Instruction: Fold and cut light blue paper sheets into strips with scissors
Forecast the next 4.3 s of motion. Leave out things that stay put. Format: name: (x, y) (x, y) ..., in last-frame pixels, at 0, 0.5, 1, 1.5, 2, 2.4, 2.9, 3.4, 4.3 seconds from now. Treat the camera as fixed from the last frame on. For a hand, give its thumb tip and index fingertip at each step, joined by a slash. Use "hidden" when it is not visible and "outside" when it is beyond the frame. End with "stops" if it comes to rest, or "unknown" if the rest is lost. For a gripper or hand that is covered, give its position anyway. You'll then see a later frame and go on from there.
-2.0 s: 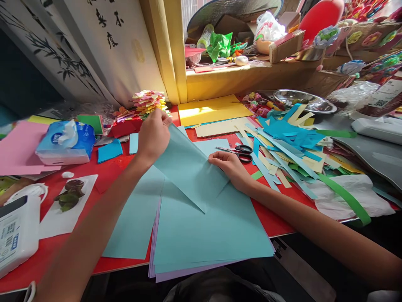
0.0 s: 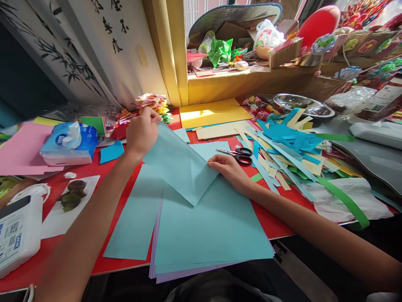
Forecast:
creased light blue paper sheet: (182, 165) (159, 147) (225, 216) (207, 191) (162, 150) (197, 204) (228, 216) (197, 180) (155, 146)
left hand: (160, 117)/(159, 120) (159, 106)/(159, 116) (208, 153)/(206, 159) (190, 139)/(188, 144) (139, 114)/(140, 119) (189, 137)/(185, 144) (208, 154)/(205, 159) (179, 131)/(178, 136) (131, 105)/(133, 111)
right hand: (210, 164)/(210, 167) (210, 158)/(208, 163) (211, 157)/(207, 163) (210, 163)/(208, 166) (208, 161)/(208, 166) (214, 151)/(207, 160) (210, 160)/(209, 165) (209, 162)/(208, 167) (210, 158)/(208, 163)

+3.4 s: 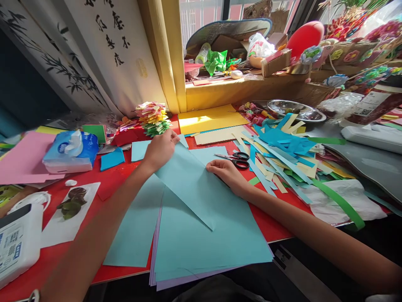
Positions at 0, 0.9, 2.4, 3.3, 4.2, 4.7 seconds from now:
creased light blue paper sheet: (196, 185) (155, 152) (198, 186) (165, 160) (203, 191) (164, 155)
left hand: (178, 138)/(177, 142) (132, 115)/(134, 120) (180, 139)/(179, 143) (138, 107)/(140, 110) (185, 142)/(185, 145) (131, 109)/(131, 109)

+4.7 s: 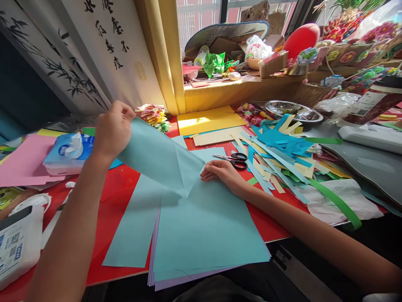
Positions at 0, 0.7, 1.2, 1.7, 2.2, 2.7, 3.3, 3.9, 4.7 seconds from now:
creased light blue paper sheet: (162, 157) (193, 169) (197, 171) (199, 185) (197, 233) (192, 236) (197, 237) (198, 240) (199, 240)
left hand: (129, 112)/(130, 112) (164, 171)/(169, 164) (178, 178)/(180, 187) (151, 166)/(158, 152) (173, 188)/(176, 183) (178, 190)/(179, 189) (189, 188)/(193, 191) (189, 191)/(192, 196) (188, 191)/(190, 197)
right hand: (205, 166)/(205, 171) (208, 160)/(212, 166) (206, 171)/(201, 170) unknown

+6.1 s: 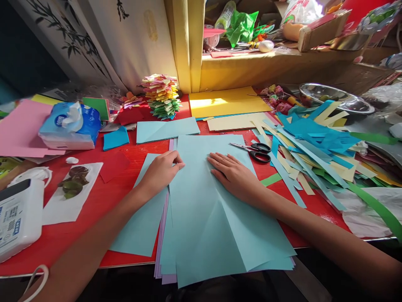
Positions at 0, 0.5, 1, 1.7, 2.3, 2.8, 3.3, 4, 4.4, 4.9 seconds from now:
creased light blue paper sheet: (221, 214) (223, 217) (225, 219) (213, 199) (215, 200) (216, 201) (210, 192) (211, 193) (212, 193) (206, 183)
left hand: (183, 163)/(181, 167) (184, 166)/(180, 172) (184, 167)/(179, 173) (179, 158)/(175, 150) (180, 162)/(177, 158) (179, 162)/(177, 158) (179, 161)/(174, 142) (179, 164)/(182, 150) (180, 165)/(182, 151) (176, 155)/(178, 144)

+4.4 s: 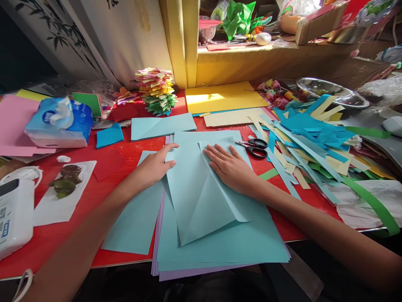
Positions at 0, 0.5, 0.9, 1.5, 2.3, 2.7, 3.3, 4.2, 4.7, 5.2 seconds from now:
creased light blue paper sheet: (209, 190) (203, 180) (204, 180) (204, 179) (205, 179) (205, 180) (200, 169) (193, 156) (209, 160) (211, 171)
narrow light blue paper sheet: (134, 218) (134, 218) (134, 218) (134, 218) (134, 218) (134, 218) (134, 218) (134, 218) (134, 218) (137, 202)
left hand: (176, 161)/(179, 147) (172, 151)/(174, 141) (175, 162)/(179, 149) (176, 160)/(180, 150) (183, 168)/(185, 155) (183, 168)/(185, 155) (178, 164)/(181, 153) (177, 148)/(182, 137) (166, 154)/(168, 134) (131, 140)/(131, 149)

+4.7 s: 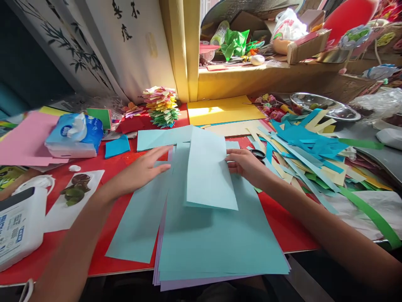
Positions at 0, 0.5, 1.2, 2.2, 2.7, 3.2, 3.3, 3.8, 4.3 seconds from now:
creased light blue paper sheet: (209, 170) (211, 181) (208, 210) (211, 211) (207, 203) (216, 185) (215, 183) (231, 180) hidden
narrow light blue paper sheet: (139, 216) (142, 210) (182, 223) (188, 222) (186, 214) (195, 196) (196, 193) (203, 179) (204, 179)
left hand: (169, 165)/(171, 146) (139, 153)/(138, 161) (187, 166)/(186, 160) (183, 163)/(181, 160) (179, 157)/(177, 156) (201, 228)/(202, 220) (217, 237)/(220, 223) (191, 168)/(187, 170) (184, 163)/(181, 172)
right hand: (224, 159)/(215, 154) (220, 165)/(222, 170) (206, 174)/(205, 181) (208, 175)/(213, 185) (208, 178)/(211, 183) (223, 153)/(218, 162) (219, 161)/(219, 164) (223, 153)/(227, 162) unknown

